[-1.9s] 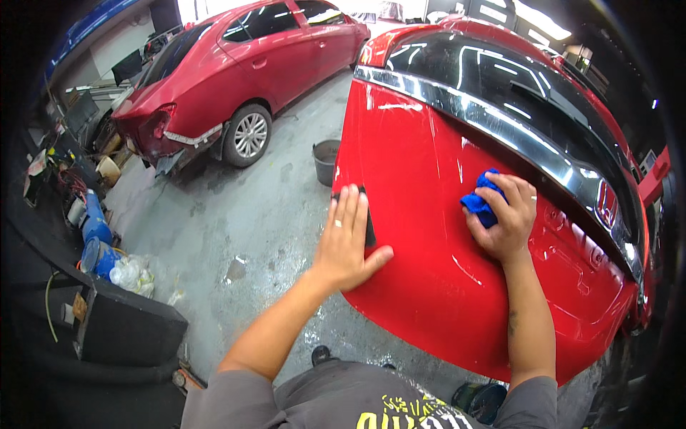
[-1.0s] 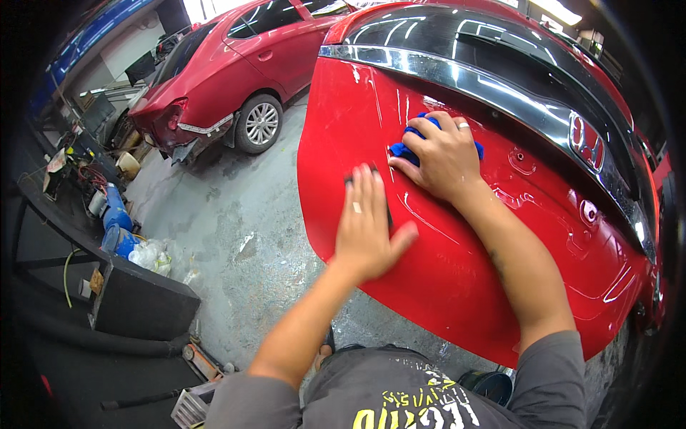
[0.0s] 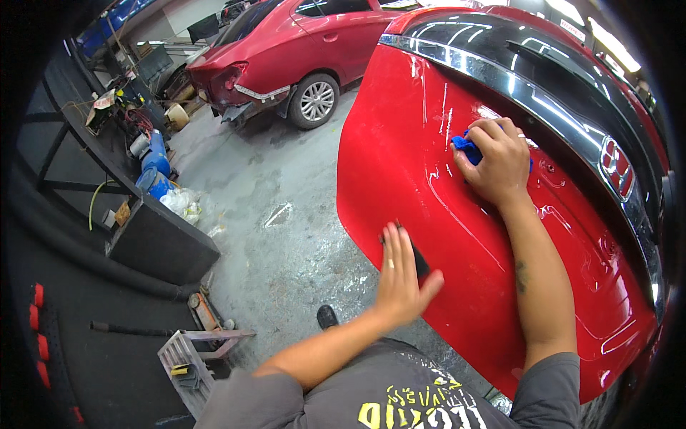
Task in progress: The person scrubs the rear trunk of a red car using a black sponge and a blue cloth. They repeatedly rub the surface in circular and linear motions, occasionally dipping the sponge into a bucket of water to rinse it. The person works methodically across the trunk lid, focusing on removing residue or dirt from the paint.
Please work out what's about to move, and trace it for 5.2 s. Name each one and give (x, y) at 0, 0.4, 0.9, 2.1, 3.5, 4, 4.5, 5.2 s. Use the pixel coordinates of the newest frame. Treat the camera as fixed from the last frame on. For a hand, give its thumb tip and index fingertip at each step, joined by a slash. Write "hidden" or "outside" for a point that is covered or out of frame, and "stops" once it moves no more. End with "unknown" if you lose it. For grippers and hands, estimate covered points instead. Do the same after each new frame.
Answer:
black sanding sponge: (407, 254) (396, 266) (369, 236) (354, 200) (370, 159) (387, 193) (389, 181) (445, 238)
blue cloth: (473, 149) (473, 148) (473, 144) (482, 148) (467, 153) (495, 210) (499, 212) (504, 211)
left hand: (439, 274)/(400, 231) (421, 265)/(383, 235) (396, 231)/(355, 212) (377, 226)/(359, 177) (400, 153)/(365, 130) (418, 191)/(377, 162) (431, 186)/(384, 162) (475, 254)/(446, 210)
right hand: (461, 147)/(472, 138) (463, 146)/(472, 135) (462, 147)/(472, 134) (472, 154)/(479, 149) (442, 168)/(450, 155) (479, 217)/(491, 203) (484, 217)/(495, 206) (489, 214)/(499, 203)

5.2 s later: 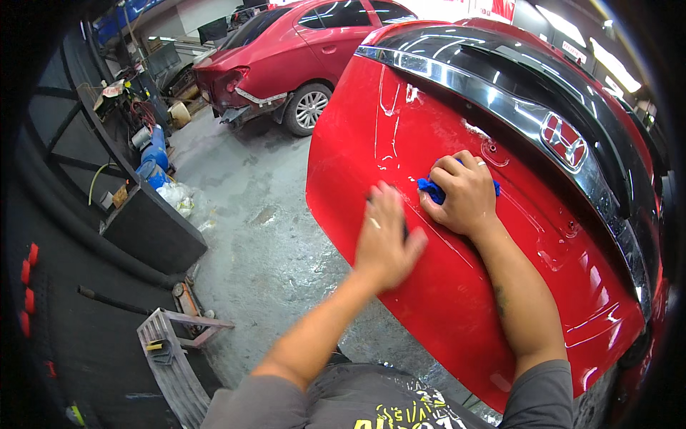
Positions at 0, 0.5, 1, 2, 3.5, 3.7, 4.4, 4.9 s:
black sanding sponge: (390, 217) (351, 217) (379, 292) (338, 235) (326, 354) (318, 282) (332, 225) (325, 205)
blue cloth: (442, 188) (439, 186) (438, 185) (406, 160) (377, 136) (355, 135) (365, 100) (363, 98)
left hand: (421, 233)/(391, 190) (374, 210)/(335, 192) (413, 300)/(375, 273) (356, 259)/(340, 221) (363, 148)/(379, 136) (353, 144)/(357, 135) (363, 116)/(367, 85) (360, 114)/(364, 86)
right hand: (427, 191)/(437, 180) (424, 188)/(435, 178) (425, 186)/(433, 175) (391, 169)/(397, 156) (316, 348)/(340, 363) (319, 281)/(345, 291) (313, 244)/(318, 218) (307, 218)/(313, 193)

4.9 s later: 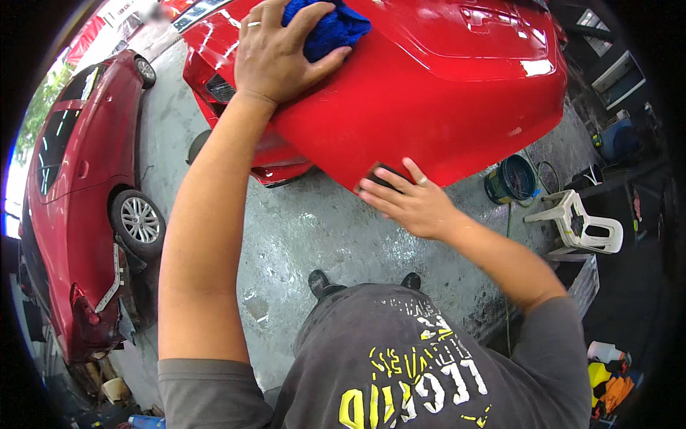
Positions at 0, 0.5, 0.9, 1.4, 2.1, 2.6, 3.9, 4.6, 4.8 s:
black sanding sponge: (384, 180) (325, 126) (315, 114) (352, 155) (427, 195) (390, 147) (500, 95) (442, 97) (508, 105)
blue cloth: (327, 28) (325, 23) (324, 25) (331, 24) (347, 75) (446, 50) (456, 49) (447, 47) (463, 56)
left hand: (334, 51)/(324, 7) (336, 55)/(326, 10) (343, 52)/(333, 15) (344, 52)/(337, 6) (358, 101)/(356, 69) (444, 63)/(451, 41) (463, 68)/(468, 53) (455, 65)/(460, 49) (462, 71)/(469, 54)
right hand: (385, 213)/(362, 192) (327, 183)/(313, 148) (315, 172)/(302, 135) (336, 189)/(323, 155) (415, 230)/(425, 198) (355, 156)/(390, 132) (473, 90)/(494, 90) (413, 108)/(447, 93) (480, 104)/(499, 100)

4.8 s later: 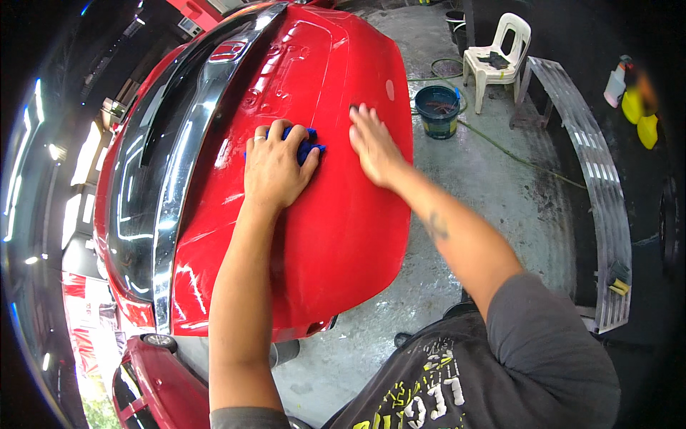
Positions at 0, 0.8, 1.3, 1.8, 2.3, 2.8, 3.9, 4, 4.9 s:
black sanding sponge: (359, 116) (386, 166) (413, 169) (416, 149) (413, 106) (410, 100) (398, 88) (393, 114) (385, 77)
blue cloth: (299, 145) (294, 151) (320, 119) (323, 117) (328, 106) (324, 109) (331, 97) (325, 103) (335, 94)
left hand: (313, 154)/(299, 137) (313, 156)/(304, 133) (337, 127)/(323, 109) (340, 123)/(326, 106) (342, 112)/(328, 98) (336, 119)/(323, 102) (342, 101)/(326, 96) (340, 103)/(324, 97) (346, 95)/(333, 91)
right hand: (349, 146)/(352, 120) (375, 189)/(380, 161) (392, 199)/(399, 172) (398, 178)/(404, 154) (396, 118)/(401, 105) (395, 115)/(399, 102) (382, 98)/(386, 89) (379, 124)/(382, 109) (368, 92)/(373, 79)

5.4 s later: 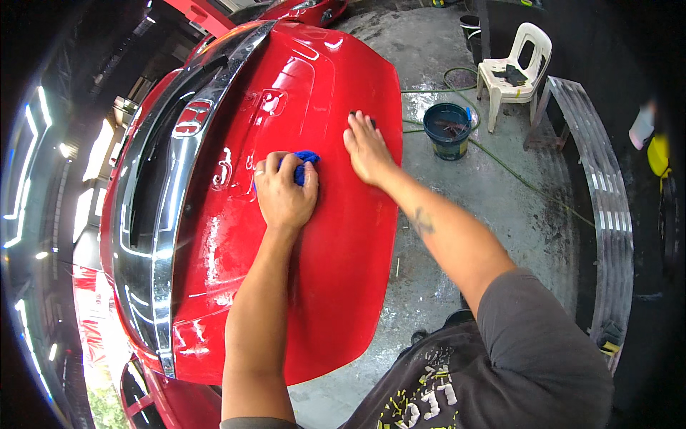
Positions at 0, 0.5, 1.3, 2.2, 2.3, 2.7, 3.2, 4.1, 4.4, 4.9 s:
black sanding sponge: (362, 123) (349, 135) (343, 129) (347, 163) (355, 122) (367, 153) (397, 156) (402, 148) (396, 182) (400, 129)
blue cloth: (299, 167) (283, 165) (287, 163) (288, 168) (294, 163) (293, 165) (298, 161) (303, 159) (307, 133) (312, 105)
left hand: (303, 163)/(293, 164) (284, 156)/(276, 155) (286, 156)/(277, 153) (293, 161)/(284, 157) (299, 158)/(289, 152) (308, 166)/(295, 146) (308, 164)/(293, 145) (317, 160)/(300, 144) (319, 132)/(303, 126) (322, 103)/(306, 102)
right hand: (342, 144)/(350, 123) (326, 158)/(335, 132) (321, 157)/(330, 131) (329, 199)/(333, 166) (337, 149)/(343, 125) (351, 183)/(357, 155) (377, 182)/(386, 159) (386, 167)/(393, 148) (380, 203)/(387, 175) (385, 153)/(391, 132)

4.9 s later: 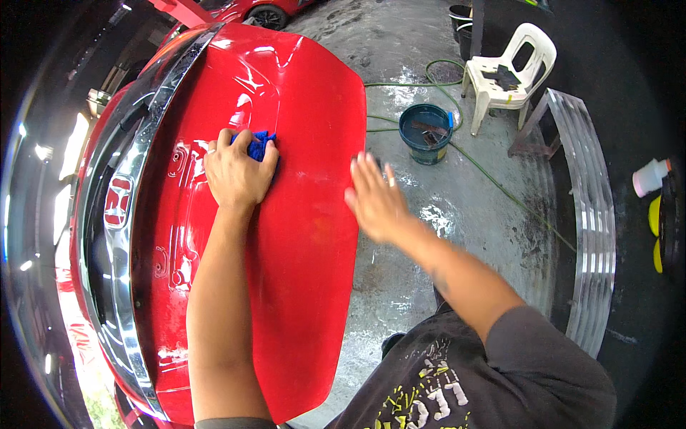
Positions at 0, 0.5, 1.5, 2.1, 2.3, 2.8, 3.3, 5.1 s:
black sanding sponge: (368, 168) (366, 129) (354, 115) (340, 204) (341, 189) (322, 158) (314, 138) (493, 163)
blue cloth: (255, 146) (251, 150) (252, 156) (253, 148) (253, 147) (246, 147) (247, 145) (322, 161)
left hand: (267, 144)/(248, 141) (265, 148)/(249, 147) (265, 154)/(251, 151) (266, 146)/(250, 143) (268, 141)/(252, 138) (261, 144)/(256, 135) (262, 136)/(254, 135) (338, 172)/(332, 158)
right hand: (346, 200)/(356, 169) (349, 156)/(357, 132) (336, 135)/(344, 111) (314, 234)/(324, 193) (318, 223)/(328, 184) (304, 191)/(314, 155) (295, 175)/(305, 140) (497, 159)/(490, 163)

